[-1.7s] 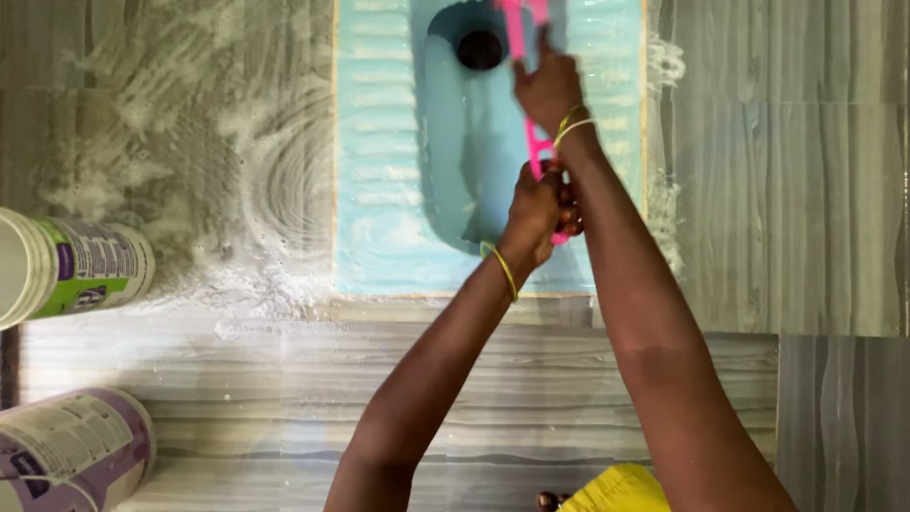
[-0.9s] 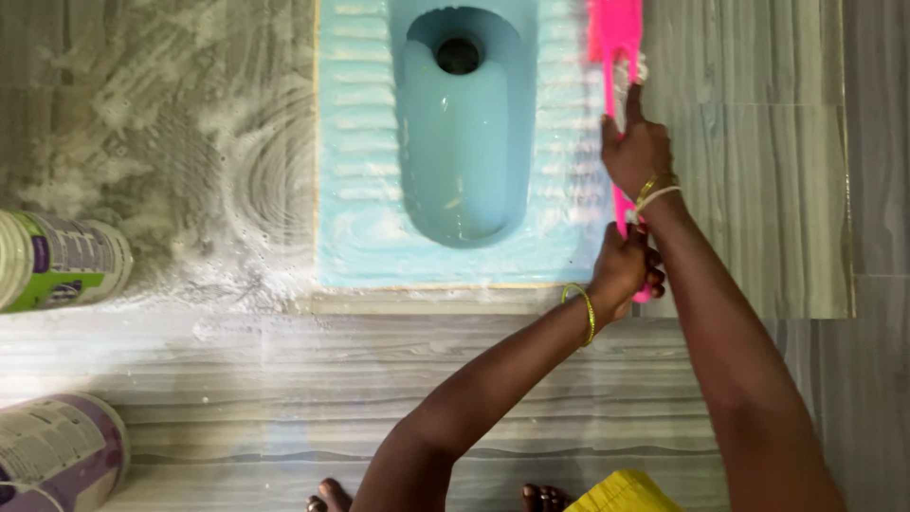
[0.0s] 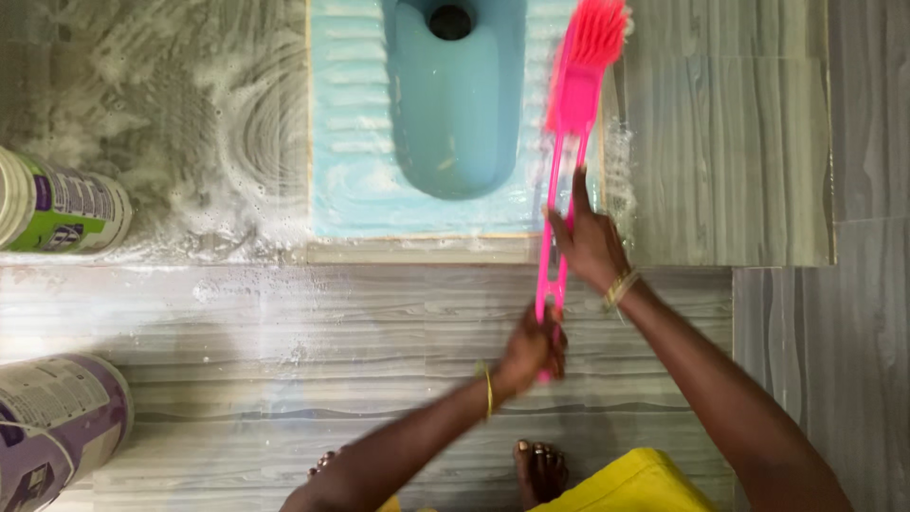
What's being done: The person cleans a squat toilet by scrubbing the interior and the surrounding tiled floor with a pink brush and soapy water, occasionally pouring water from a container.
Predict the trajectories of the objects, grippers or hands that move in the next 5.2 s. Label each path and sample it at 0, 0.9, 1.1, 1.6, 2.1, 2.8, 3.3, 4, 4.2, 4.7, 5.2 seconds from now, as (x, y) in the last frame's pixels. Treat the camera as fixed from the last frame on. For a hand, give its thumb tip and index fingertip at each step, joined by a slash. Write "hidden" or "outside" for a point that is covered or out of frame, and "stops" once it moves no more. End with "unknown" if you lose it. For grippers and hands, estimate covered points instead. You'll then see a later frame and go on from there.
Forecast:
pink toilet brush: (566, 178) (536, 243) (535, 240) (498, 270) (464, 247) (402, 255) (268, 246) (262, 288) (279, 234) (287, 184) (270, 174)
left hand: (552, 310)/(556, 315) (491, 367)/(499, 379) (477, 349)/(486, 366) (405, 382)/(407, 386) (318, 347)/(327, 292) (267, 371)/(284, 308) (217, 410)/(195, 330) outside/(172, 460) (291, 386)/(277, 343) (297, 312)/(292, 304) (280, 315)/(273, 303)
right hand: (550, 214)/(591, 168) (505, 271)/(518, 250) (492, 272)/(509, 255) (446, 302)/(461, 280) (406, 261)/(430, 259) (345, 271)/(375, 269) (227, 287)/(253, 271) (267, 273)/(304, 266) (271, 237)/(304, 221) (285, 192)/(302, 183) (288, 187)/(287, 171)

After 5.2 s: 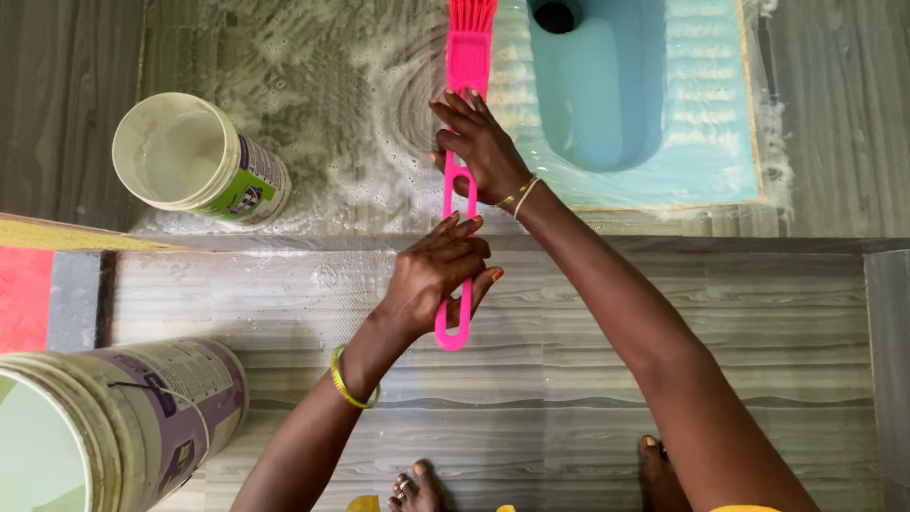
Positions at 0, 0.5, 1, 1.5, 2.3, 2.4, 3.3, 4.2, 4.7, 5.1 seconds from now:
pink toilet brush: (462, 149) (462, 148) (460, 134) (462, 123) (492, 218) (479, 144) (522, 198) (504, 193) (534, 200) (518, 173)
left hand: (497, 280)/(485, 269) (478, 258)/(470, 255) (483, 242)/(476, 233) (480, 242)/(473, 236) (499, 354)/(491, 345) (500, 266)/(491, 259) (576, 343)/(555, 329) (538, 282)/(567, 279) (536, 284)/(551, 284) (534, 270)/(543, 264)
right hand: (449, 170)/(450, 154) (448, 165)/(451, 146) (454, 160)/(447, 130) (445, 120)/(453, 110) (472, 232)/(480, 216) (464, 159)/(466, 144) (504, 215)/(507, 203) (483, 169)/(519, 114) (502, 154)/(550, 110) (490, 138)/(531, 93)

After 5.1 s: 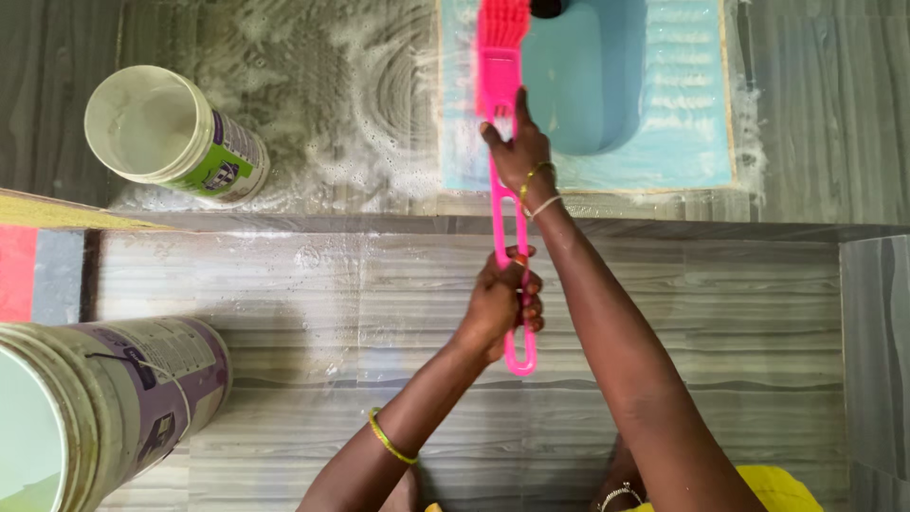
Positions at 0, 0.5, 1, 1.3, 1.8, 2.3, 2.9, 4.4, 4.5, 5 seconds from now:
pink toilet brush: (506, 164) (505, 156) (494, 235) (554, 234) (507, 203) (514, 195) (543, 129) (571, 170) (574, 176) (574, 178)
left hand: (518, 261)/(528, 255) (526, 261)/(533, 258) (561, 328)/(573, 328) (581, 349)/(590, 349) (554, 314)/(566, 314) (580, 278)/(588, 276) (599, 239)/(609, 242) (550, 204)/(547, 163) (542, 179)/(579, 106) (560, 163)/(545, 140)
right hand: (480, 129)/(522, 84) (484, 119)/(527, 75) (474, 207)/(508, 150) (530, 191)/(574, 146) (473, 166)/(498, 136) (482, 172)/(500, 110) (505, 97)/(534, 40) (537, 156)/(543, 80) (536, 168)/(545, 87) (622, 209)/(592, 187)

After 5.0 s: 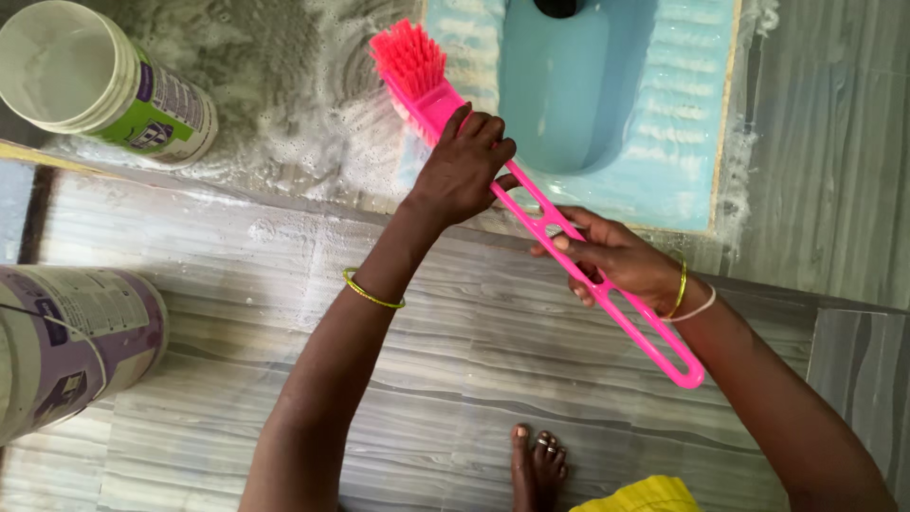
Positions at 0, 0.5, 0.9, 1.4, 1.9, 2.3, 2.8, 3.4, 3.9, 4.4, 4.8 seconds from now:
pink toilet brush: (523, 199) (529, 259) (524, 271) (535, 261) (553, 257) (569, 249) (550, 257) (556, 195) (549, 184) (576, 257) (522, 220)
left hand: (516, 180)/(505, 154) (521, 221)/(511, 198) (522, 250)/(503, 205) (533, 239)/(524, 187) (546, 243)/(529, 197) (563, 228)/(537, 190) (552, 249)/(528, 200) (553, 177)/(550, 144) (550, 169)/(544, 128) (574, 247)/(564, 205) (536, 207)/(512, 174)
right hand: (556, 242)/(539, 212) (549, 304)/(528, 277) (548, 301)/(532, 277) (552, 288)/(542, 274) (572, 289)/(567, 293) (599, 280)/(596, 231) (583, 294)/(580, 240) (594, 254)/(593, 208) (582, 244)/(585, 196) (601, 306)/(603, 259) (557, 271)/(554, 226)

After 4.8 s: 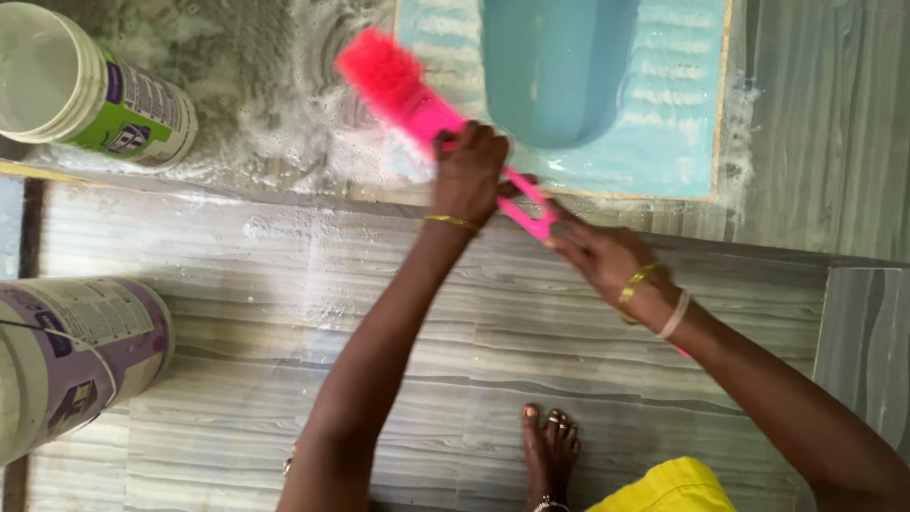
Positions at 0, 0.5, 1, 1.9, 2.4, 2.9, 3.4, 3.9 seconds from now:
pink toilet brush: (515, 199) (501, 186) (487, 171) (548, 177) (610, 269) (577, 257) (511, 227) (615, 248)
left hand: (529, 185)/(502, 151) (516, 163)/(485, 142) (506, 146)/(473, 129) (551, 180)/(539, 119) (622, 284)/(613, 214) (584, 274)/(577, 205) (537, 252)/(513, 192) (629, 272)/(623, 205)
right hand: (554, 251)/(548, 204) (539, 237)/(536, 189) (530, 221)/(523, 173) (578, 231)/(585, 174) (630, 329)/(636, 272) (609, 319)/(617, 263) (554, 289)/(554, 231) (644, 311)/(660, 248)

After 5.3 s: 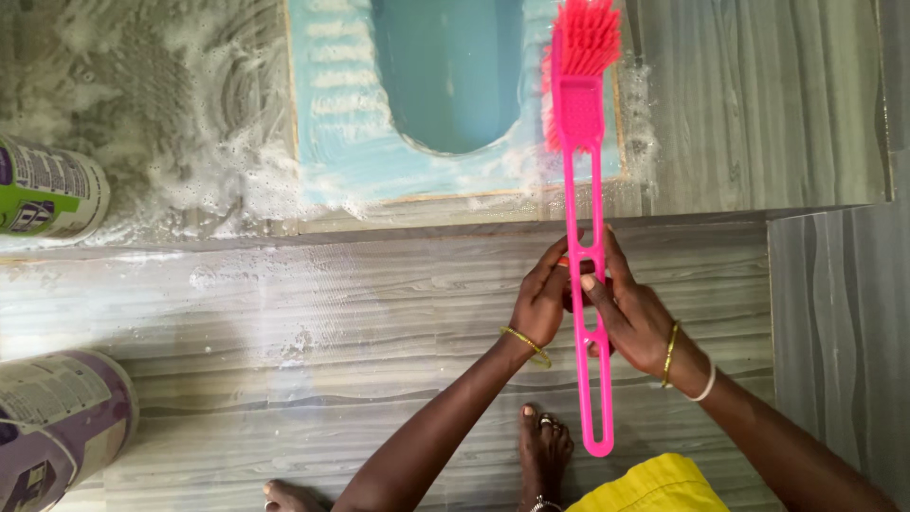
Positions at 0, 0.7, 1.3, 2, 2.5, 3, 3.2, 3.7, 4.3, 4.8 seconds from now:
pink toilet brush: (586, 213) (564, 200) (610, 187) (544, 248) (374, 278) (351, 257) (369, 245) (345, 229) (358, 209) (373, 196)
left hand: (565, 273)/(573, 241) (585, 252)/(568, 216) (614, 263)/(606, 230) (541, 303)/(557, 305) (377, 335)/(398, 338) (366, 325)/(381, 307) (376, 320)/(389, 300) (356, 294)/(375, 283) (365, 285)/(392, 278) (370, 273)/(404, 271)
right hand: (591, 279)/(611, 221) (546, 136)/(574, 89) (585, 121)/(617, 75) (533, 185)/(554, 145) (360, 206)/(368, 163) (324, 185)/(318, 147) (358, 163)/(357, 128) (321, 151)/(319, 118) (335, 146)/(330, 117) (350, 123)/(353, 93)

